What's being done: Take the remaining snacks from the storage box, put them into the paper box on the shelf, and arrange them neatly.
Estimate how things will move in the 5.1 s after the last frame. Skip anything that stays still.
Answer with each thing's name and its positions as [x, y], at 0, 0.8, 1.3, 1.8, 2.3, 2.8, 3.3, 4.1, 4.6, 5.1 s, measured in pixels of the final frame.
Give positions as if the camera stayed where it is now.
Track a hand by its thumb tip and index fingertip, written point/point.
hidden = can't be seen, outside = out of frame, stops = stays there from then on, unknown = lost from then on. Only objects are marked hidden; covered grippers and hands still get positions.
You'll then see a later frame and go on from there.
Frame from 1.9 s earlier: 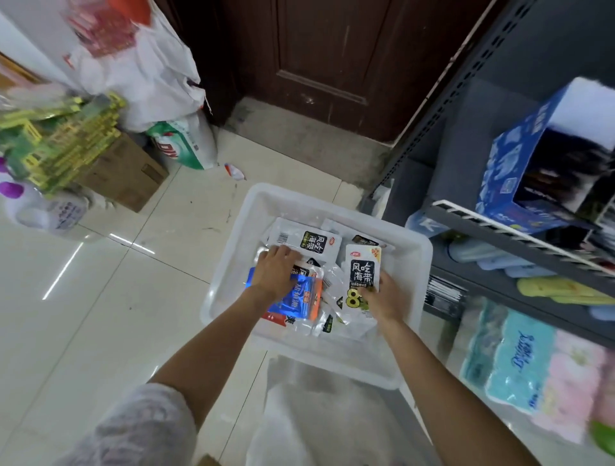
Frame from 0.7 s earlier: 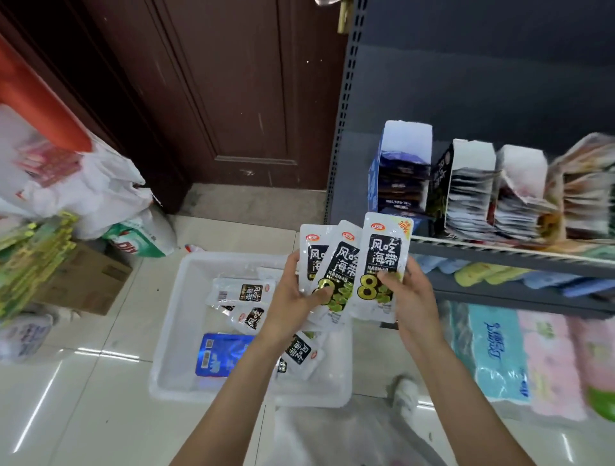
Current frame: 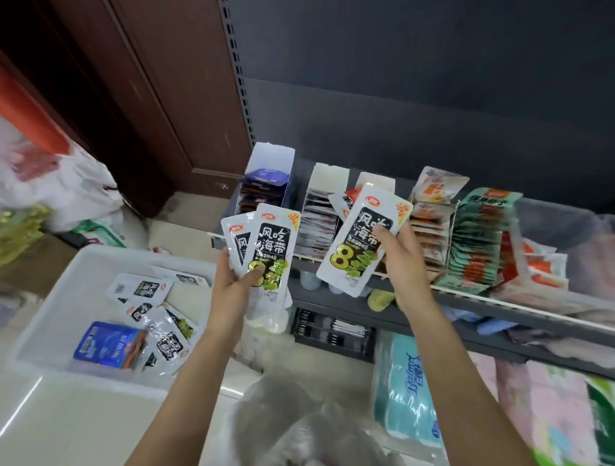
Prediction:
white kelp snack packet: [363, 240] [371, 156] hidden hidden hidden hidden hidden hidden hidden hidden
white kelp snack packet: [269, 259] [292, 188] [286, 181] [367, 122] hidden hidden hidden hidden hidden hidden
white kelp snack packet: [239, 243] [266, 178] [258, 175] [277, 179] [277, 176] [364, 139] [323, 172] hidden hidden hidden
blue snack packet: [110, 346] [110, 346] [110, 346] [110, 346] [110, 346] [110, 346] [110, 346] [110, 346] [117, 345] [106, 321]
white kelp snack packet: hidden hidden hidden hidden hidden hidden [161, 333] [161, 333] [166, 345] [177, 308]
left hand: [262, 269]/[251, 245] [285, 198]/[272, 176] [276, 190]/[260, 172] [275, 166]/[275, 164] [282, 156]/[310, 168] [303, 165]/[312, 153] [309, 197]/[316, 174] [89, 352]/[92, 339] [119, 347]/[127, 320] [106, 310]/[109, 303]
right hand: [375, 226]/[374, 213] [381, 149]/[381, 134] [346, 177]/[331, 157] [386, 126]/[393, 114] [332, 159]/[327, 140] [379, 137]/[386, 129] [338, 172]/[331, 161] [151, 323]/[145, 316] [156, 336]/[180, 308] [171, 304]/[182, 295]

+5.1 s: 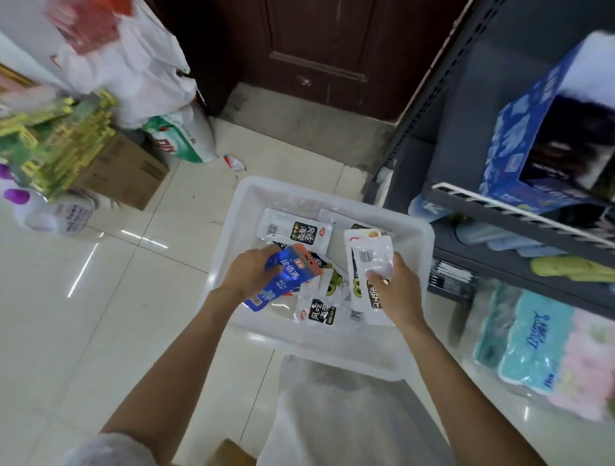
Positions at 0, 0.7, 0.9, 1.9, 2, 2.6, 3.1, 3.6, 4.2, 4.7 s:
blue snack packet: [283, 276] [343, 259] [377, 252] outside outside outside [607, 106] stops
red and white konjac snack packet: hidden hidden [402, 314] outside outside outside outside outside outside outside
white kelp snack packet: [373, 272] [402, 259] [452, 265] outside outside outside outside outside outside outside
white kelp snack packet: [356, 240] [396, 209] [448, 213] outside outside outside outside outside outside outside
left hand: [280, 262]/[277, 251] [337, 246]/[342, 239] [370, 236]/[376, 233] outside outside outside [577, 83]/outside outside outside outside
right hand: [371, 269]/[379, 257] [397, 247]/[408, 231] [451, 249]/[469, 235] outside outside outside outside outside outside outside

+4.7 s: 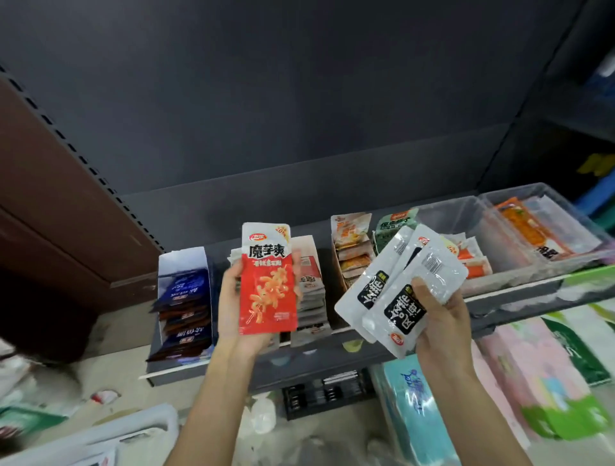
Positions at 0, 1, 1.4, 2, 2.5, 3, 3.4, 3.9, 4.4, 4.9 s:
red and white konjac snack packet: [267, 279] hidden hidden [298, 270] stops
white kelp snack packet: [416, 299] [387, 298] [342, 298] [314, 269] [249, 195] [234, 250] [228, 239] [243, 246] hidden hidden
white kelp snack packet: [411, 258] [378, 257] [309, 280] [198, 309] [189, 302] [192, 287] [182, 285] [203, 282] [256, 255] [290, 206]
white kelp snack packet: [373, 286] [341, 293] [288, 296] [163, 296] [156, 293] [163, 289] [151, 288] [171, 282] [201, 275] [202, 226]
left hand: [251, 256]/[290, 249] [322, 271]/[322, 241] [309, 300]/[306, 273] [198, 316]/[187, 298] [189, 309]/[179, 293] [190, 294]/[176, 277] [181, 291]/[167, 276] [198, 290]/[180, 272] [214, 291]/[186, 267] [183, 270]/[198, 216]
right hand: [412, 281]/[424, 263] [384, 283]/[387, 262] [338, 285]/[337, 271] [312, 243]/[307, 244] [254, 210]/[250, 218] [245, 247]/[243, 249] [253, 244]/[255, 248] [247, 253]/[241, 254] [259, 242]/[273, 217] [305, 198]/[322, 183]

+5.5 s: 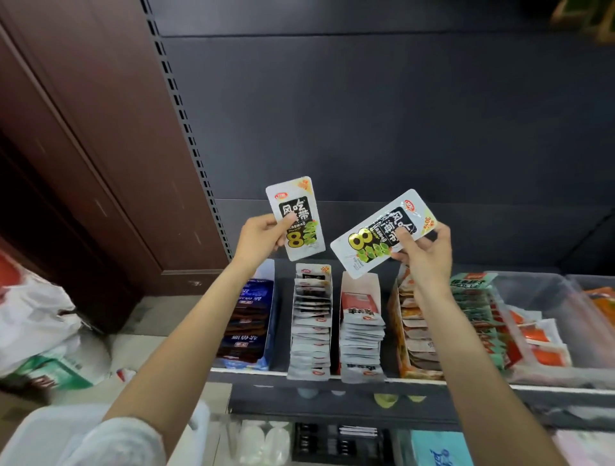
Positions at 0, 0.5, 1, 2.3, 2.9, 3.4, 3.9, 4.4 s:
white kelp snack packet: [383, 233] [385, 230] [347, 231] [295, 285] hidden hidden hidden hidden
white kelp snack packet: [296, 218] [317, 262] [313, 271] hidden hidden hidden hidden hidden
white kelp snack packet: hidden hidden hidden hidden hidden hidden [121, 464] outside
left hand: [293, 213]/[288, 236] [311, 263]/[299, 273] [310, 275]/[312, 252] [189, 380]/[197, 383] outside outside/[94, 439] [80, 447]/[91, 436] [66, 457]/[83, 439]
right hand: [399, 228]/[419, 222] [409, 230]/[424, 227] [365, 228]/[376, 222] [265, 367]/[260, 357] outside outside outside/[150, 462] outside/[111, 452]

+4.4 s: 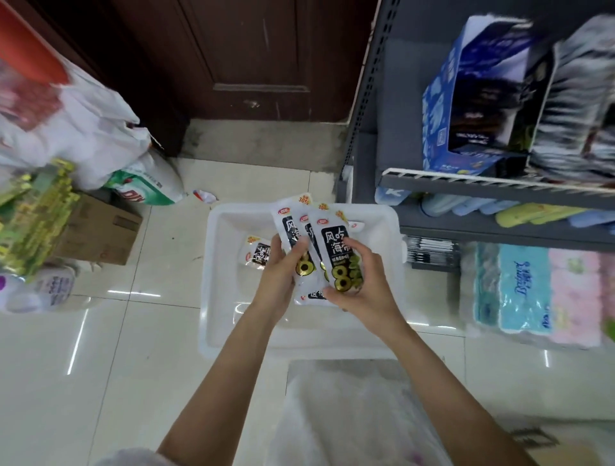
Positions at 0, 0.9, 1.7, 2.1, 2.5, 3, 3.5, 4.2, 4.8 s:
white kelp snack packet: [339, 255] outside outside [596, 32] hidden hidden hidden hidden hidden
white kelp snack packet: [313, 252] outside outside outside outside outside outside outside outside
white kelp snack packet: [292, 231] outside outside outside outside outside outside outside outside
left hand: [308, 241]/[303, 229] outside outside outside outside outside outside outside [341, 289]/[332, 270]
right hand: [318, 292]/[344, 240] outside outside outside/[612, 29] outside outside outside outside [447, 267]/[428, 267]

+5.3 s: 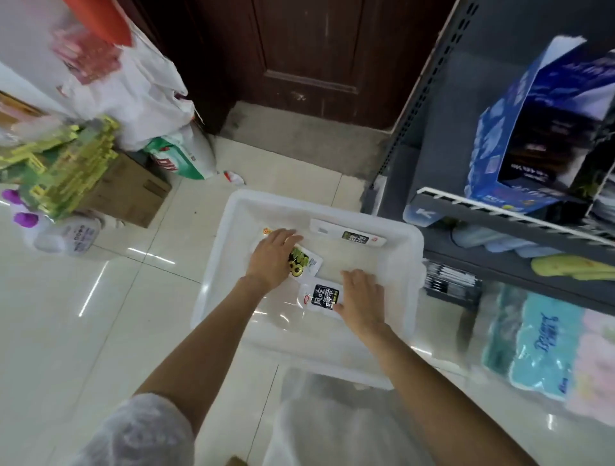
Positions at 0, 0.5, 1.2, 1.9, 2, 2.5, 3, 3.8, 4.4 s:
white kelp snack packet: [296, 258] [294, 259] [314, 239] [606, 274] outside outside outside outside outside
white kelp snack packet: [349, 234] [341, 230] [354, 266] [601, 313] outside outside outside outside outside
white kelp snack packet: [324, 297] [338, 257] [354, 289] outside outside outside outside outside outside
left hand: [284, 259]/[299, 233] [289, 260]/[300, 237] [316, 231]/[312, 234] outside/[607, 285] outside outside outside outside outside
right hand: [334, 300]/[343, 270] [354, 261]/[355, 262] [386, 271]/[378, 269] outside outside outside outside outside outside

